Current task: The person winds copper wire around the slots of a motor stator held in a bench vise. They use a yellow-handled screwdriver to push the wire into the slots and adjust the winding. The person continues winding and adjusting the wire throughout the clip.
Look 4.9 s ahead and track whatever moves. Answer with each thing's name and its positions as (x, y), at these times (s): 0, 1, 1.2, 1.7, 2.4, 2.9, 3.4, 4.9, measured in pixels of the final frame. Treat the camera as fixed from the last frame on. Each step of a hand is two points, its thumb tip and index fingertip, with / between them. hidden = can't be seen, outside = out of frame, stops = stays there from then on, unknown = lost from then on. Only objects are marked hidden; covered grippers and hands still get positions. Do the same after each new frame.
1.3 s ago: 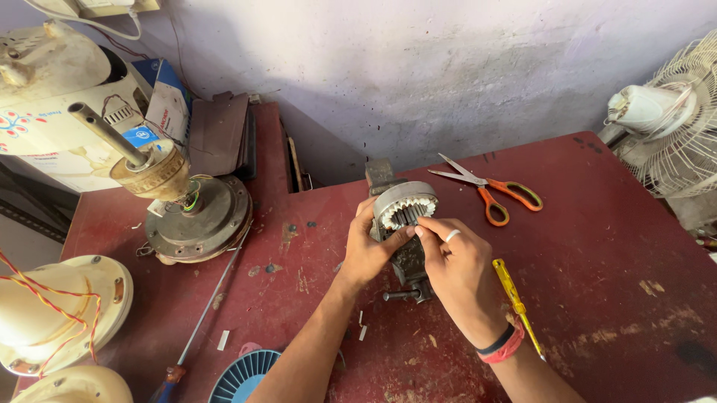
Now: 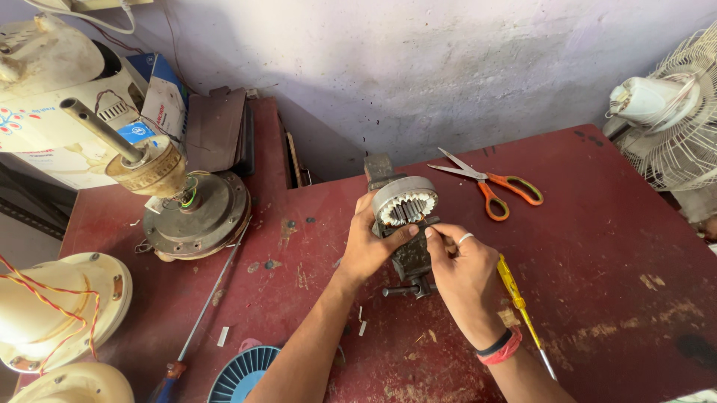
thin piece of copper wire: (426, 222) (435, 233) (437, 236) hidden hidden hidden hidden hidden
right hand: (430, 231)/(433, 228) (450, 258)/(451, 259) (453, 264)/(455, 265) (453, 337)/(460, 318) (420, 226)/(419, 175) (422, 231)/(424, 197) (424, 233)/(432, 216) unknown

